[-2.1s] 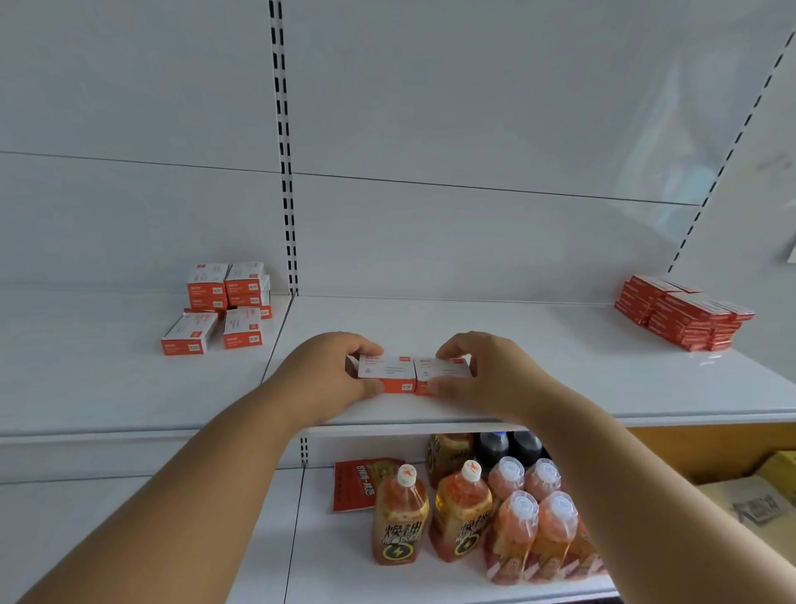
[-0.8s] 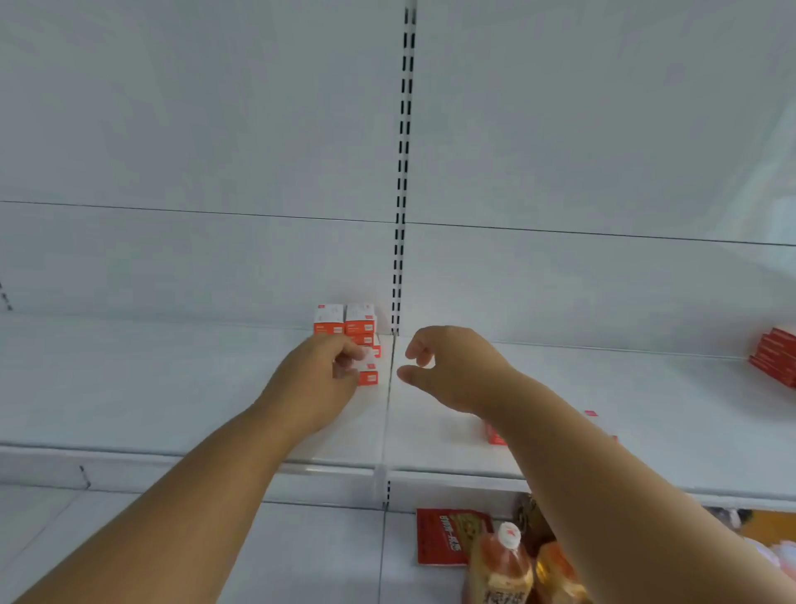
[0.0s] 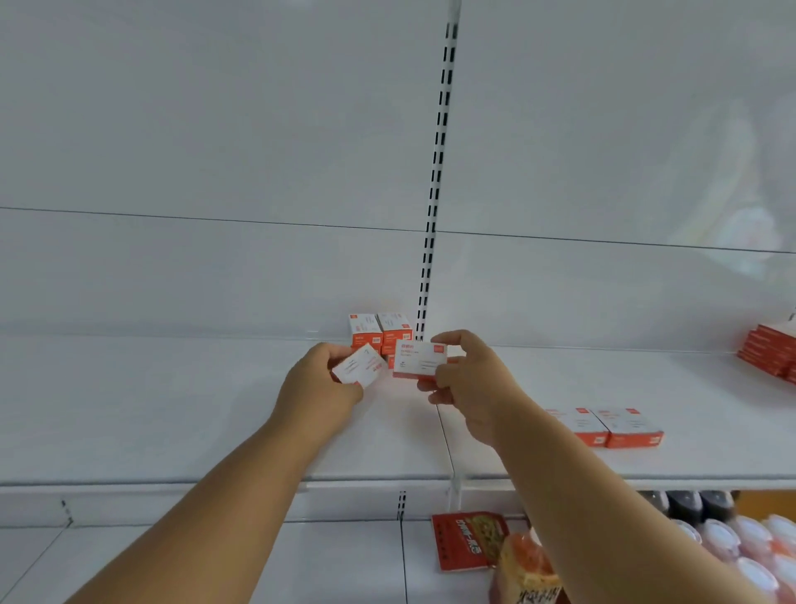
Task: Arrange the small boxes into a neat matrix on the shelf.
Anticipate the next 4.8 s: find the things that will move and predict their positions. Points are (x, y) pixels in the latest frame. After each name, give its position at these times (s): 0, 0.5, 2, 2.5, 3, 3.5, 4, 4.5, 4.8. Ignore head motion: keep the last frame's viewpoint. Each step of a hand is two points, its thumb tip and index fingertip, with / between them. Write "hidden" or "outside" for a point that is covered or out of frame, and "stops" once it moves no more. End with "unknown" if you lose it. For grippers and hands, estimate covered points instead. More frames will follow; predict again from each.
small white and orange paper clip box: (359, 367) (474, 372) hidden (549, 400) stops
small white and orange paper clip box: (419, 359) (540, 348) (604, 394) stops
small white and orange paper clip box: (364, 328) (364, 328) hidden (364, 324) (371, 306) (509, 352) (529, 377) (526, 389) (526, 389)
small white and orange paper clip box: (396, 325) (396, 325) (396, 325) (394, 319) (419, 300) (578, 337) (581, 375) stops
left hand: (361, 384)/(355, 354) (464, 358)/(455, 341) (397, 330)/(403, 331) (350, 324)/(349, 332) (348, 298)/(354, 290) (488, 325)/(502, 332) (522, 362)/(527, 365) (511, 350)/(512, 348) (408, 319)/(413, 322)
right hand: (442, 380)/(429, 347) (544, 354)/(548, 334) (443, 338)/(440, 334) (410, 326)/(411, 333) (439, 293)/(433, 287) (589, 324)/(587, 329) (587, 366)/(578, 372) (559, 348)/(554, 345) (450, 326)/(454, 331)

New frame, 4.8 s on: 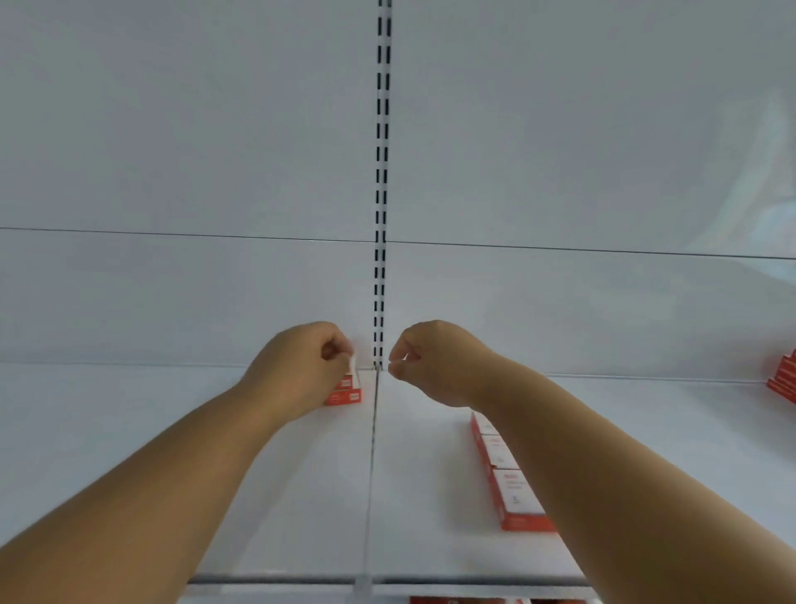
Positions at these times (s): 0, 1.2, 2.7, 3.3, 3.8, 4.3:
small white and orange paper clip box: (307, 369) (341, 345) (488, 406) stops
small white and orange paper clip box: (347, 377) (401, 334) hidden (539, 403) stops
small white and orange paper clip box: (293, 397) (293, 397) (293, 397) (299, 375) (335, 380) (465, 353)
small white and orange paper clip box: (345, 396) (345, 396) (345, 396) (338, 383) (386, 396) (525, 350)
left hand: (341, 350)/(347, 354) (328, 334)/(338, 323) (439, 361)/(448, 363) (313, 383)/(294, 389) (343, 393)/(348, 363) (466, 374)/(471, 337)
right hand: (390, 360)/(397, 365) (424, 339)/(418, 320) (496, 359)/(492, 367) (330, 387)/(349, 365) (367, 393)/(385, 374) (531, 331)/(531, 340)

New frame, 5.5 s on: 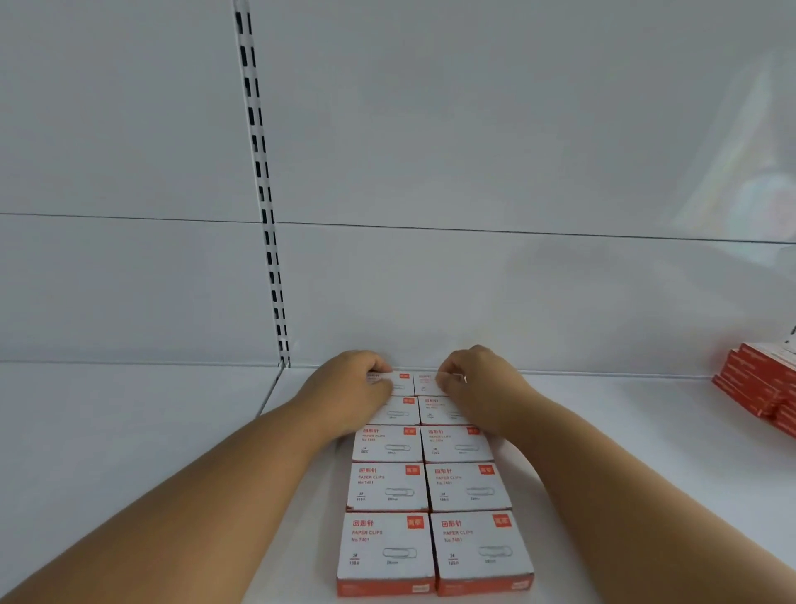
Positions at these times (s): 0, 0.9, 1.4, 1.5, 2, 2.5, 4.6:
left hand: (389, 377)/(393, 369) (370, 434)/(368, 440) (395, 590)/(392, 531) (394, 586)/(395, 524) (359, 497)/(331, 506) (367, 511)/(332, 552) (370, 392)/(355, 405)
right hand: (439, 370)/(439, 380) (469, 426)/(465, 434) (463, 574)/(475, 539) (463, 574)/(475, 539) (512, 465)/(530, 495) (481, 497)/(532, 556) (472, 398)/(500, 432)

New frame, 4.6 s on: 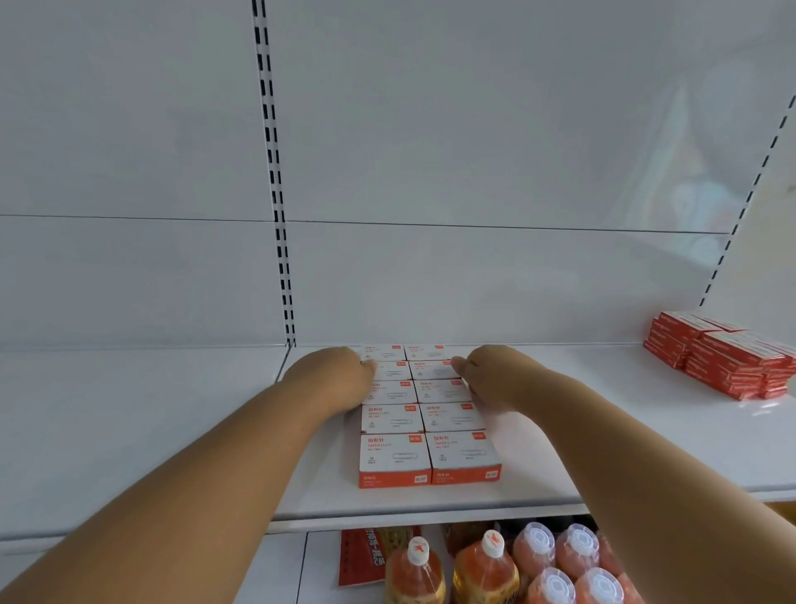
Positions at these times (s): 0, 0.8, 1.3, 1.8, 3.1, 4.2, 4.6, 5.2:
left hand: (371, 356)/(357, 371) (370, 344)/(355, 369) (385, 332)/(390, 329) (382, 325)/(392, 325) (390, 345)/(405, 333) (379, 317)/(388, 331) (379, 318)/(388, 332) (373, 310)/(374, 318)
right hand: (453, 356)/(476, 384) (443, 346)/(458, 368) (421, 338)/(427, 340) (444, 315)/(433, 328) (424, 343)/(416, 341) (456, 297)/(427, 314) (458, 299)/(431, 316) (457, 297)/(437, 313)

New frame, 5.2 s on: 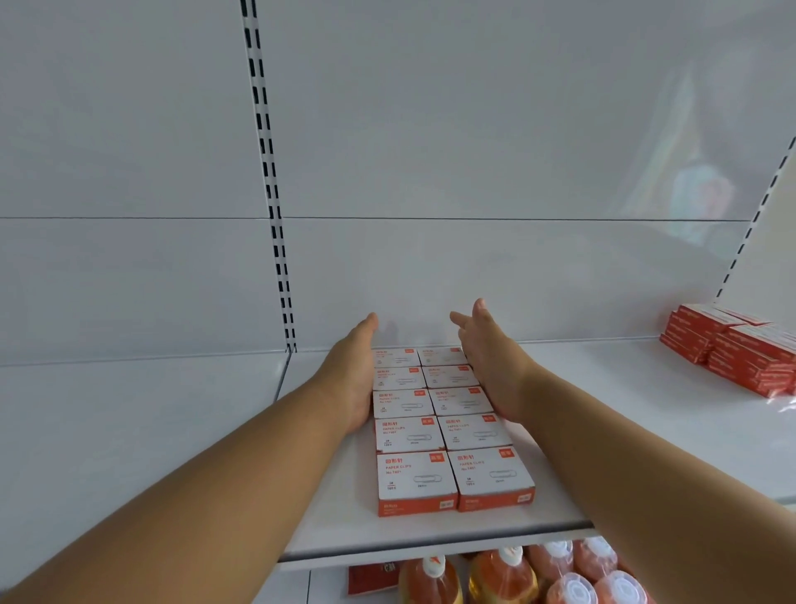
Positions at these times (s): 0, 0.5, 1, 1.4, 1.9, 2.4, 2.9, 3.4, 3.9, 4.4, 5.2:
left hand: (381, 314)/(382, 321) (385, 334)/(399, 341) (372, 337)/(395, 364) (370, 336)/(390, 359) (381, 344)/(405, 363) (382, 356)/(413, 380) (377, 351)/(409, 369) (382, 380)/(427, 391) (430, 487)/(394, 413) (433, 486)/(393, 428) (434, 486)/(394, 458)
right hand: (472, 297)/(448, 313) (477, 315)/(451, 327) (488, 330)/(462, 353) (478, 329)/(453, 357) (516, 326)/(479, 343) (496, 329)/(460, 341) (510, 333)/(467, 337) (518, 360)/(472, 351) (488, 492)/(494, 418) (481, 489)/(499, 424) (478, 484)/(504, 468)

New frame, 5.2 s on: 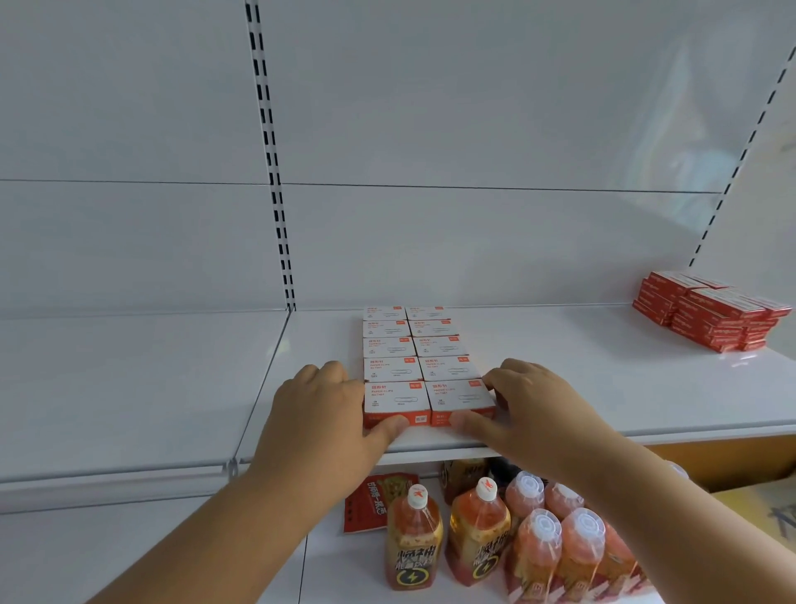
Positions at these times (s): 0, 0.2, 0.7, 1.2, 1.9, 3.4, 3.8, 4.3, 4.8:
left hand: (409, 407)/(378, 390) (373, 354)/(355, 397) (378, 364)/(361, 392) (373, 343)/(361, 366) (417, 373)/(418, 327) (375, 348)/(356, 385) (373, 337)/(359, 364) (373, 322)/(365, 339) (380, 294)/(354, 311)
right hand: (445, 403)/(472, 399) (473, 345)/(498, 386) (460, 357)/(484, 387) (451, 339)/(478, 369) (451, 376)/(437, 331) (458, 340)/(487, 374) (452, 330)/(477, 358) (444, 318)/(464, 345) (435, 300)/(457, 322)

